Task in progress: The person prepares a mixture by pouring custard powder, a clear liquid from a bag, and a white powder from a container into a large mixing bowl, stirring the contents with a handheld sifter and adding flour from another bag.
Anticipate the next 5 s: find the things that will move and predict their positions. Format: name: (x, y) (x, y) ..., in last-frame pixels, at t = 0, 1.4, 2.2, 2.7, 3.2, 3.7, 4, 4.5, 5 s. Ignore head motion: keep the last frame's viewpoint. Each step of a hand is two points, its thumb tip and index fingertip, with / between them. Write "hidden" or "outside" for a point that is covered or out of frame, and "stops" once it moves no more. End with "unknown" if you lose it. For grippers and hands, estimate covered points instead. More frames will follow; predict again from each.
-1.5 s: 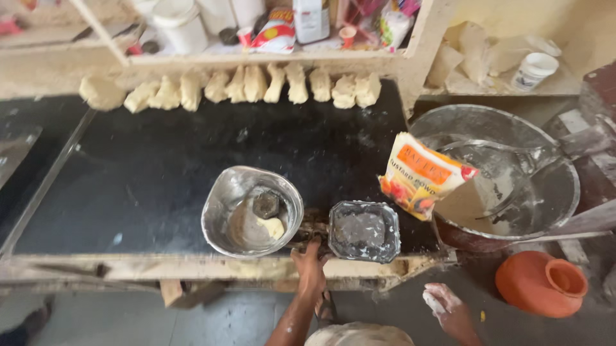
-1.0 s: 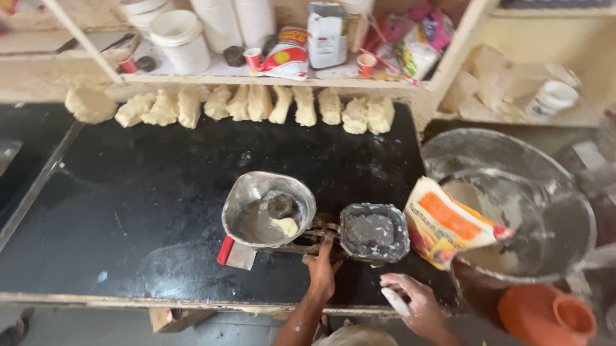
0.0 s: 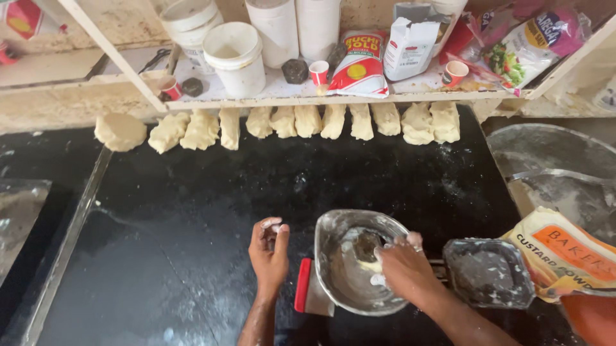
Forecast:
dark metal weight: (367, 246) (367, 246) (368, 245) (366, 248) (293, 66) (291, 55) stops
small dark metal weight: (193, 86) (193, 86) (193, 86) (193, 86) (190, 83) (233, 167) (268, 216) (429, 306) (429, 335)
left hand: (284, 228)/(279, 222) (309, 78)/(286, 55) (218, 145)/(202, 131) (207, 100)/(187, 81) (203, 89)/(184, 71) (246, 174)/(226, 157) (276, 227)/(256, 210) (445, 325)/(424, 293) (455, 337)/(389, 297)
right hand: (378, 283)/(385, 264) (466, 228)/(472, 215) (368, 273)/(351, 248) (364, 263)/(347, 227) (293, 79)/(285, 48) (445, 201)/(455, 178) (482, 279)/(497, 269) (489, 312)/(498, 290) outside/(546, 332)

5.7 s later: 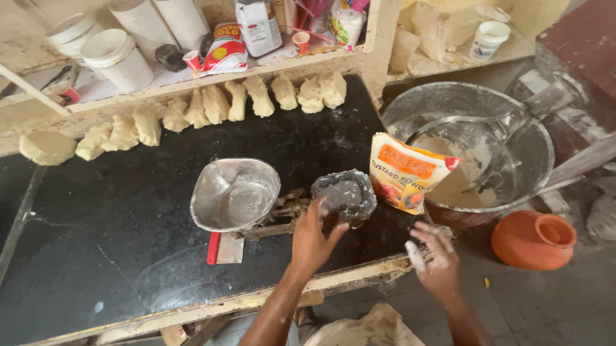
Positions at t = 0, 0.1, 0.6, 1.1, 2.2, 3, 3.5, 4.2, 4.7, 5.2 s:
custard powder bag: (406, 174) (406, 174) (401, 177) (398, 188) (276, 204) (277, 192) (277, 194) (280, 195) (249, 203) (281, 195)
small dark metal weight: (328, 213) (337, 204) (336, 202) (336, 202) hidden hidden hidden hidden hidden hidden
left hand: (346, 229)/(322, 198) (348, 215)/(329, 186) (337, 233)/(324, 210) (337, 251)/(321, 220) (267, 239)/(301, 235) (251, 202)/(288, 191) (243, 196)/(289, 187) (226, 214)/(271, 190) (235, 198)/(267, 183) (250, 192)/(275, 180)
right hand: (411, 244)/(416, 231) (432, 226)/(443, 214) (426, 170)/(421, 157) (435, 200)/(430, 148) (250, 163)/(248, 151) (255, 163)/(257, 157) (256, 171)/(252, 162) (272, 176)/(263, 160) (219, 188)/(218, 180) (265, 179)/(263, 171)

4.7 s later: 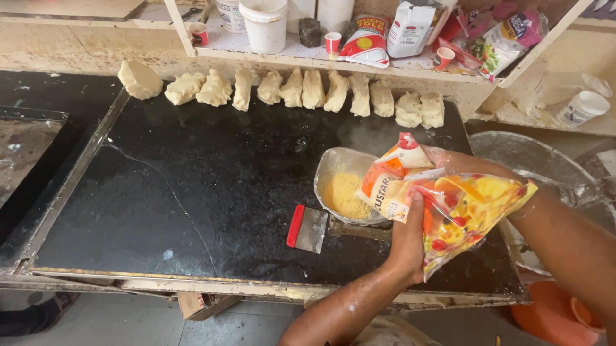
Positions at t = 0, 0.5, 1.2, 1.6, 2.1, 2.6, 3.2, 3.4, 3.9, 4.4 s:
custard powder bag: (443, 204) (449, 204) (451, 202) (447, 213) (442, 209) (456, 199) (446, 207) (449, 205) (460, 204) (447, 216)
left hand: (415, 194)/(436, 187) (423, 192)/(434, 187) (429, 196)/(442, 189) (397, 196)/(444, 194) (401, 192)/(436, 191) (440, 198)/(447, 189) (429, 193)/(437, 189) (436, 190)/(443, 186) (416, 188)/(450, 180) (395, 192)/(430, 185)
right hand: (408, 180)/(388, 170) (414, 181)/(404, 172) (418, 172)/(417, 169) (411, 185)/(406, 180) (403, 181)/(396, 176) (421, 165)/(413, 162) (411, 183)/(405, 173) (412, 180)/(404, 171) (429, 168)/(424, 160) (407, 189)/(400, 179)

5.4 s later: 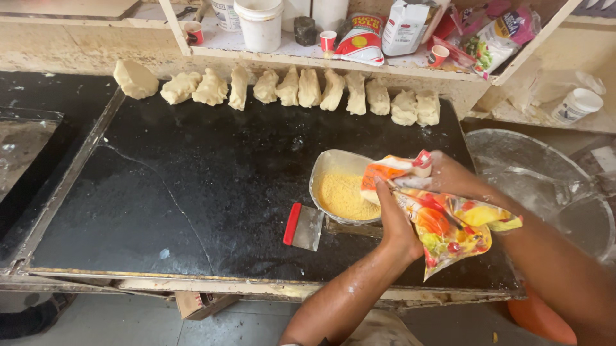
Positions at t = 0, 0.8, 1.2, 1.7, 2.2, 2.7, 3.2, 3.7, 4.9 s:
steel scale pan: (347, 186) (347, 186) (347, 186) (347, 186) (347, 186) (347, 186) (347, 186) (347, 186) (507, 182)
custard powder bag: (438, 211) (450, 205) (490, 283) outside (553, 343) (543, 283) (512, 113) (522, 85) (522, 85)
left hand: (376, 180)/(420, 170) (431, 180)/(437, 175) (500, 228)/(502, 221) (606, 316)/(608, 315) (610, 287)/(615, 280) (562, 266)/(555, 258) (519, 251)/(511, 244) (486, 256)/(477, 250) (513, 223)/(496, 206)
right hand: (403, 184)/(397, 179) (488, 190)/(487, 178) (562, 305)/(561, 283) outside outside (607, 278)/(600, 271) (576, 98)/(571, 104) (553, 177)/(543, 175) outside/(604, 239)

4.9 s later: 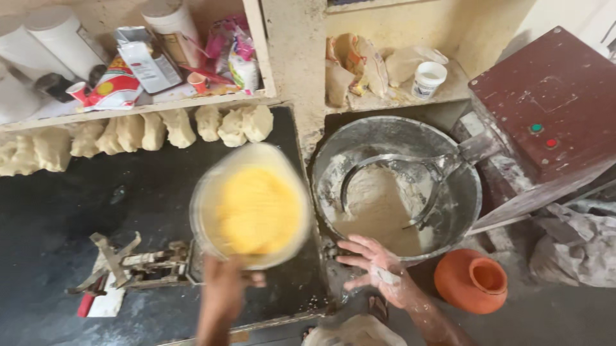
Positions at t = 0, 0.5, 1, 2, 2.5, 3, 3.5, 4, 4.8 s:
metal balance scale: (168, 266) (168, 266) (168, 266) (168, 266) (168, 266) (168, 266) (168, 266) (168, 266) (207, 238)
steel scale pan: (250, 208) (403, 189) (408, 161) (381, 145) (389, 143) (391, 127) (281, 148) (101, 257) (114, 223)
small dark metal weight: (211, 261) (211, 261) (211, 261) (211, 261) (211, 261) (211, 261) (211, 261) (222, 248) (236, 232)
left hand: (238, 256)/(234, 237) (395, 219)/(376, 214) (364, 227)/(356, 221) unknown
right hand: (369, 265)/(355, 240) (425, 205)/(422, 199) (426, 173)/(407, 155) (391, 148)/(378, 134) (388, 139)/(383, 124) (403, 131)/(406, 108) (322, 157)/(312, 138) (161, 215)/(158, 218) (274, 217)/(273, 221)

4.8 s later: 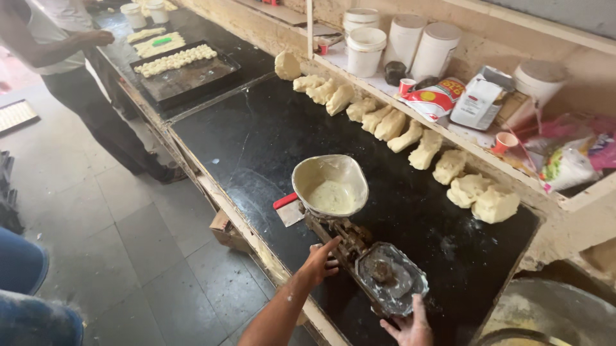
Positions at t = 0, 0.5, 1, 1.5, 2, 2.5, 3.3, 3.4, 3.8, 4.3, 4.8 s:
metal balance scale: (356, 250) (360, 261) (205, 296) outside outside outside hidden hidden hidden hidden hidden
steel scale pan: (330, 185) (310, 197) (80, 291) outside outside outside hidden hidden hidden hidden hidden
small dark metal weight: (381, 271) (389, 284) (239, 297) outside outside outside hidden hidden hidden hidden hidden
left hand: (338, 240)/(327, 244) (337, 255)/(321, 252) (173, 315)/(165, 314) outside outside outside outside outside outside outside outside
right hand: (422, 296)/(411, 294) (402, 264)/(393, 260) (275, 277)/(270, 268) outside outside outside outside outside outside outside outside

